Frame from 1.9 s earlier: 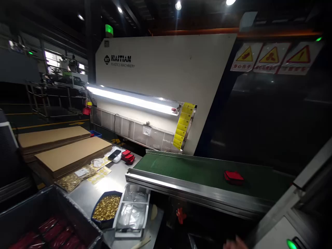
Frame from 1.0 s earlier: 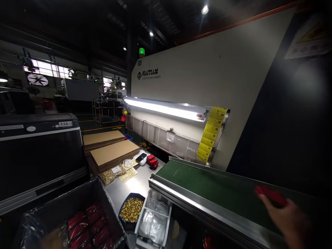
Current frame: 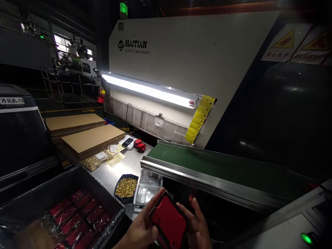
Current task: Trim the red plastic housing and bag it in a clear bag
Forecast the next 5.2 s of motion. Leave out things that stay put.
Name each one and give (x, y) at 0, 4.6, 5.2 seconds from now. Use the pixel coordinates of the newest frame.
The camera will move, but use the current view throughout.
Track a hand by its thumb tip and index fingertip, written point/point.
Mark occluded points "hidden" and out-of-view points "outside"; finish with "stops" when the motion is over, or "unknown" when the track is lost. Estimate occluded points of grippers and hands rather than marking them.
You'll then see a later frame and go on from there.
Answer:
red and black plastic housing: (169, 220) (80, 242) (104, 226)
small metal clippers: hidden (114, 213) (134, 218)
left hand: (153, 221)/(162, 189) (68, 242)/(99, 213) (84, 233)/(110, 214)
right hand: (184, 248)/(191, 200) outside (157, 216)/(164, 213)

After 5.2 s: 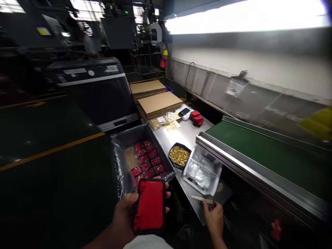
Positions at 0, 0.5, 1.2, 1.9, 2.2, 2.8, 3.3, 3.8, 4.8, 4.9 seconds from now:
red and black plastic housing: (150, 205) (144, 207) (121, 190) (107, 201) (100, 212) (114, 212) (124, 234) (123, 231) (113, 225) (114, 226)
small metal clippers: (183, 204) (195, 208) (133, 195) (56, 221) (54, 210) (51, 192) (65, 202) (55, 180) (59, 185) (61, 186)
left hand: (136, 193)/(159, 186) (133, 203)/(149, 176) (113, 189)/(133, 163) (103, 227)/(114, 172) (99, 231)/(107, 182) (68, 241)/(119, 180) (124, 190)/(128, 198) (107, 192)/(139, 199) (122, 181)/(138, 195) (122, 182)/(139, 196)
right hand: (205, 198)/(213, 200) (200, 209)/(203, 208) (169, 207)/(173, 205) (120, 237)/(124, 227) unknown

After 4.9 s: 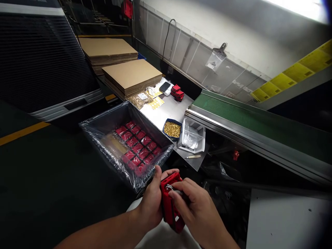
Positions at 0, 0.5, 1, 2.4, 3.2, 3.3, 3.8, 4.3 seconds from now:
red and black plastic housing: (171, 201) (177, 199) (179, 196) (187, 188) (192, 190) (192, 191) (190, 202) (185, 184)
small metal clippers: (172, 188) (190, 188) hidden (200, 165) (210, 171) (210, 171) (207, 175) (249, 211)
left hand: (156, 165)/(176, 171) (157, 164)/(177, 170) (162, 165)/(177, 174) (189, 199)/(183, 178) (188, 200)/(183, 190) (190, 203)/(183, 197) (198, 205)/(194, 184) (188, 205)/(184, 165)
right hand: (174, 192)/(169, 192) (194, 195)/(189, 187) unknown

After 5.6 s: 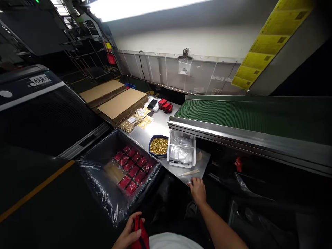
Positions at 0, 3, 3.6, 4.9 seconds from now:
red and black plastic housing: (140, 234) (134, 230) outside outside
small metal clippers: (190, 182) hidden (183, 184) (183, 184)
clear plastic bag: hidden (173, 180) outside outside
left hand: (138, 226)/(139, 214) (130, 217)/(141, 216) (163, 211)/(173, 242) (144, 215)/(160, 223)
right hand: (189, 183)/(190, 183) (175, 160)/(177, 170) outside outside

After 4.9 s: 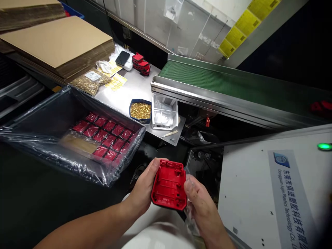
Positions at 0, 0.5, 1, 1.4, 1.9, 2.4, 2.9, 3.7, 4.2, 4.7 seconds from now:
red and black plastic housing: (170, 184) (160, 177) (148, 178) (158, 172) (158, 170) (153, 174) (150, 176) (156, 179) (151, 181) (147, 182)
small metal clippers: (173, 140) (173, 140) (173, 140) (175, 140) (178, 136) (152, 154) (147, 159) (152, 163) (150, 162) (147, 161)
clear plastic bag: (191, 216) (179, 200) (167, 175) (174, 163) (174, 163) hidden hidden hidden hidden hidden
left hand: (158, 158)/(168, 162) (152, 152)/(167, 163) (146, 159)/(158, 164) (155, 156)/(161, 163) (155, 156)/(158, 163) (148, 162)/(152, 163) (149, 163)/(151, 167) (156, 168)/(155, 170) unknown
right hand: (185, 181)/(174, 178) (175, 175)/(168, 172) (173, 161)/(167, 165) (175, 141)/(176, 138) (178, 137)/(179, 137) (158, 156)/(153, 154) (151, 161)/(148, 162) (155, 164)/(156, 170) unknown

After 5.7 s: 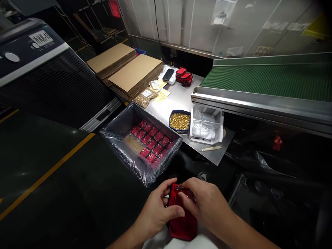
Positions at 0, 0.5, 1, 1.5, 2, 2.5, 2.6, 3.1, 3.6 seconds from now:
small metal clippers: (182, 189) (181, 193) (182, 193) (183, 193) (183, 193) (183, 192) (183, 191) (182, 191) (208, 163)
right hand: (184, 193)/(183, 194) (183, 197)/(182, 195) (184, 197)/(182, 196) (186, 196)/(184, 194) (186, 197)/(183, 194) (187, 196)/(184, 194) (186, 196)/(184, 194) (185, 195)/(181, 197) (210, 168)/(210, 165)

